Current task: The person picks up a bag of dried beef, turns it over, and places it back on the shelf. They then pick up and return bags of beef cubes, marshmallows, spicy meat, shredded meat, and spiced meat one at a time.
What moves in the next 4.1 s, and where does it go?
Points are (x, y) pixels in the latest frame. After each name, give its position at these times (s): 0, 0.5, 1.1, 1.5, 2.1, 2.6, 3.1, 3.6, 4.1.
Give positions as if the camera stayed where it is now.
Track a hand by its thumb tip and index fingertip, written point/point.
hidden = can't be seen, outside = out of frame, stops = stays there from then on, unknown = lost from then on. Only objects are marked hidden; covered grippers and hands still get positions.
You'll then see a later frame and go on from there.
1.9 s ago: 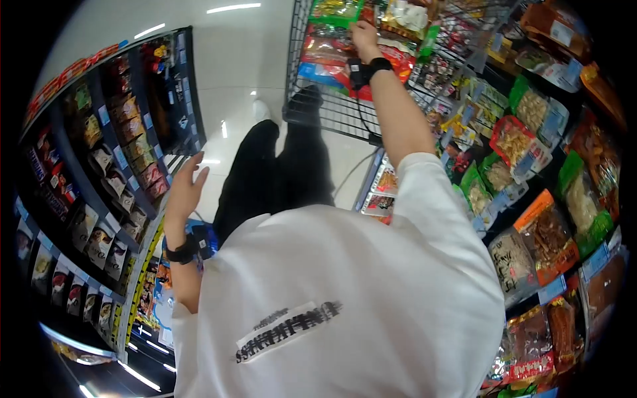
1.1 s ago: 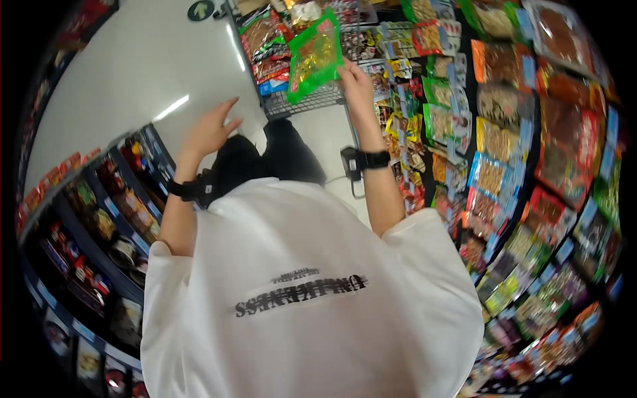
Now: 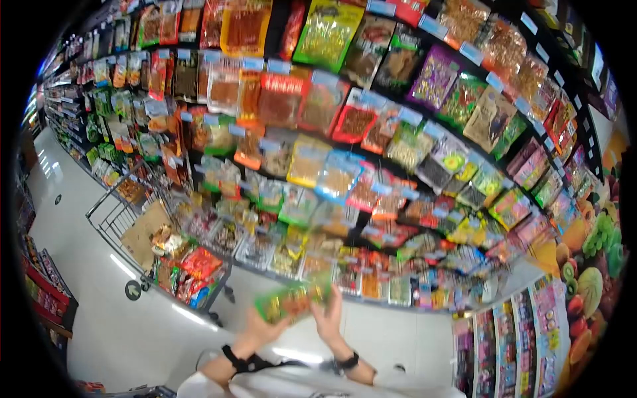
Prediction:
green bag of beef cubes with a bull's head: (294, 300) (334, 284) (399, 214) (423, 145) (452, 129) (472, 114) (476, 111) (473, 109) (472, 106)
left hand: (288, 307)/(282, 291) (329, 300)/(326, 298) (384, 210)/(382, 195) (412, 142)/(416, 121) (449, 132)/(454, 97) (471, 112)/(470, 81) (476, 107)/(476, 77) (474, 106)/(471, 77) (468, 108)/(460, 82)
right hand: (310, 309)/(326, 287) (355, 299)/(371, 280) (409, 228)/(426, 210) (433, 166)/(449, 144) (458, 152)/(477, 126) (480, 125)/(493, 107) (484, 119)/(498, 103) (481, 118)/(492, 101) (478, 122)/(485, 106)

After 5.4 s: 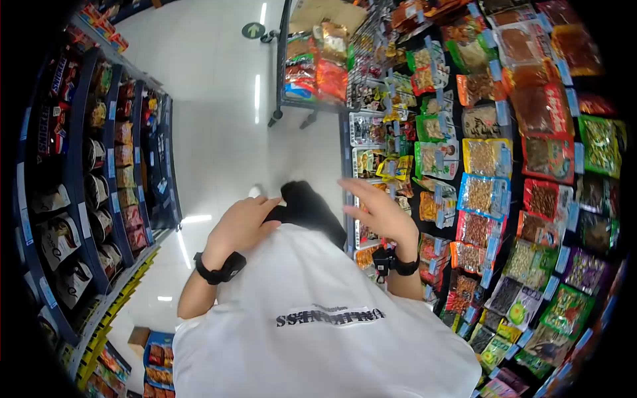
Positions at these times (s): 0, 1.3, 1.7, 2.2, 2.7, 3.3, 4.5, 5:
brown and gold bag of marshmallows: (333, 42) (333, 42) (334, 44) (344, 23) (409, 38) (398, 80) (320, 184) (354, 304)
left hand: (276, 225)/(277, 203) (327, 39)/(322, 37) (327, 47)/(319, 47) (338, 30)/(337, 31) (392, 26)/(397, 30) (396, 79)/(397, 71) (296, 188)/(314, 167) (342, 304)/(354, 290)
right hand: (346, 211)/(342, 184) (354, 60)/(353, 58) (335, 45)/(336, 50) (353, 42)/(356, 47) (419, 73)/(439, 75) (391, 98)/(391, 97) (310, 202)/(320, 196) (340, 310)/(349, 305)

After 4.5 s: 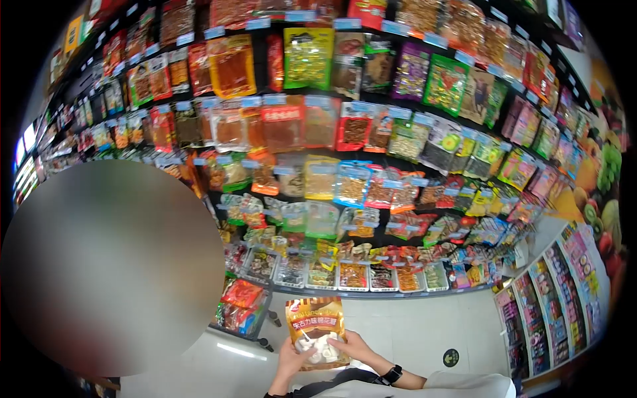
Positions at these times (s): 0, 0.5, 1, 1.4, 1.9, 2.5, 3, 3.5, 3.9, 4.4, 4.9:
brown and gold bag of marshmallows: (317, 333) (423, 308) (477, 308) (493, 277) (491, 240) (502, 203) (525, 144) (520, 118) (518, 115) (510, 113) (503, 107)
left hand: (317, 348)/(306, 334) (417, 319)/(409, 310) (468, 315)/(466, 297) (490, 280)/(490, 265) (490, 241)/(487, 231) (501, 203)/(496, 191) (528, 137)/(527, 124) (527, 108)/(525, 97) (526, 105)/(526, 96) (517, 103)/(514, 91) (507, 115)/(502, 99)
right hand: (328, 341)/(327, 333) (425, 319)/(425, 311) (483, 307)/(494, 306) (494, 280)/(507, 275) (495, 242)/(502, 239) (505, 206)/(507, 194) (532, 138)/(535, 128) (530, 112)/(534, 104) (527, 108)/(531, 100) (518, 104)/(522, 96) (509, 113)/(512, 104)

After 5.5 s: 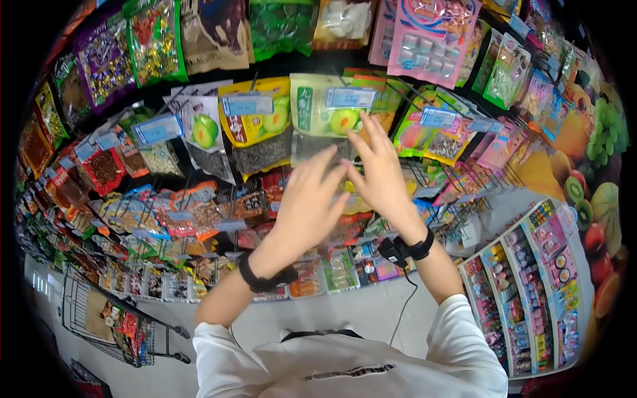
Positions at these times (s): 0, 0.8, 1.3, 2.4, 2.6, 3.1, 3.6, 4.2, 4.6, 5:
green and white milk candy bag with a cow: hidden hidden hidden hidden hidden hidden hidden (120, 305) (113, 304) (66, 281)
left hand: (344, 195)/(344, 166) (301, 346)/(301, 337) (292, 383)/(286, 372) outside outside (136, 370)/(134, 366) (118, 334)/(118, 333) (120, 303)/(124, 311) (112, 307)/(116, 309) (69, 297)/(71, 295)
right hand: (350, 161)/(352, 130) (357, 166)/(359, 142) (341, 122)/(334, 92) (183, 380)/(181, 376) (174, 370)/(172, 367) (130, 329)/(128, 327) (128, 317)/(128, 315) (127, 307)/(128, 304) (122, 304)/(124, 301) (104, 297)/(104, 293)

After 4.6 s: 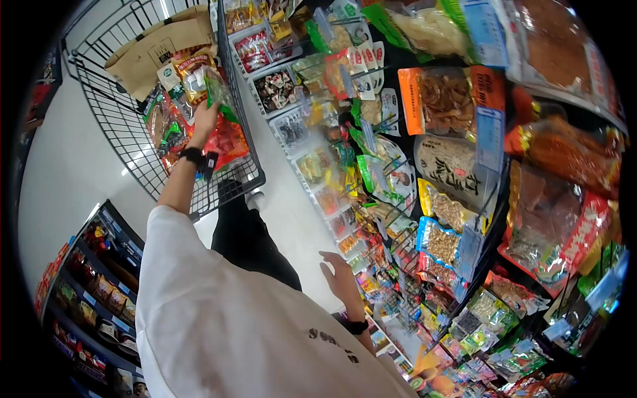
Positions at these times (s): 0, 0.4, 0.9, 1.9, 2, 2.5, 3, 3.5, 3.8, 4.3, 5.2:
green and white milk candy bag with a cow: (220, 95) (290, 235) (347, 329) (290, 376) (306, 381) (354, 384) (347, 383) (370, 374) (372, 376) (386, 381) (440, 387)
left hand: (216, 101)/(215, 104) (250, 282)/(256, 265) (302, 350)/(305, 335) (281, 373)/(286, 366) (291, 374)/(299, 367) (339, 386)/(349, 380) (340, 384)/(346, 378) (368, 375)/(367, 372) (373, 376)/(372, 374) (384, 382)/(392, 378) (441, 388)/(451, 389)
right hand: (323, 266)/(323, 254) (344, 293)/(343, 279) (370, 339)/(356, 322) (294, 391)/(297, 383) outside/(309, 390) (343, 392)/(346, 387) (341, 388)/(343, 383) (363, 379)/(364, 375) (366, 381)/(368, 377) (383, 382)/(386, 382) (442, 388)/(449, 389)

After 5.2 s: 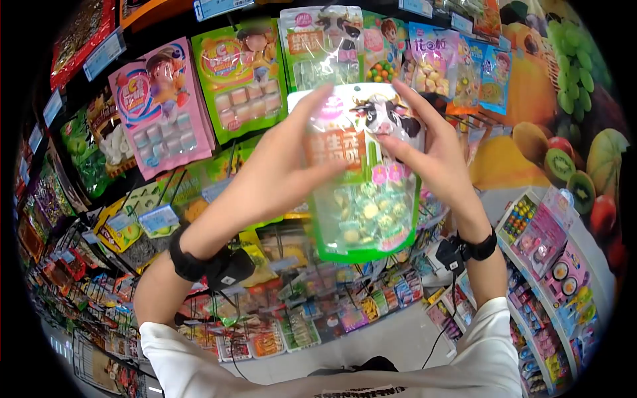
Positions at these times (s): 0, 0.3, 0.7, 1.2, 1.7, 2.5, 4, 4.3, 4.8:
green and white milk candy bag with a cow: (360, 171) (354, 92) (342, 55) (340, 60) (336, 69) (333, 70) (309, 89) (309, 89) hidden
left hand: (347, 166)/(329, 89) (343, 64)/(318, 23) (333, 25)/outside (338, 13)/outside (327, 24)/(310, 3) (323, 45)/(311, 22) unknown
right hand: (387, 142)/(397, 84) (368, 54)/(377, 21) (361, 18)/outside (359, 17)/outside (347, 26)/(355, 1) (361, 67)/(363, 35) (179, 395)/(166, 389) (153, 370)/(145, 367) (129, 375)/(123, 375)

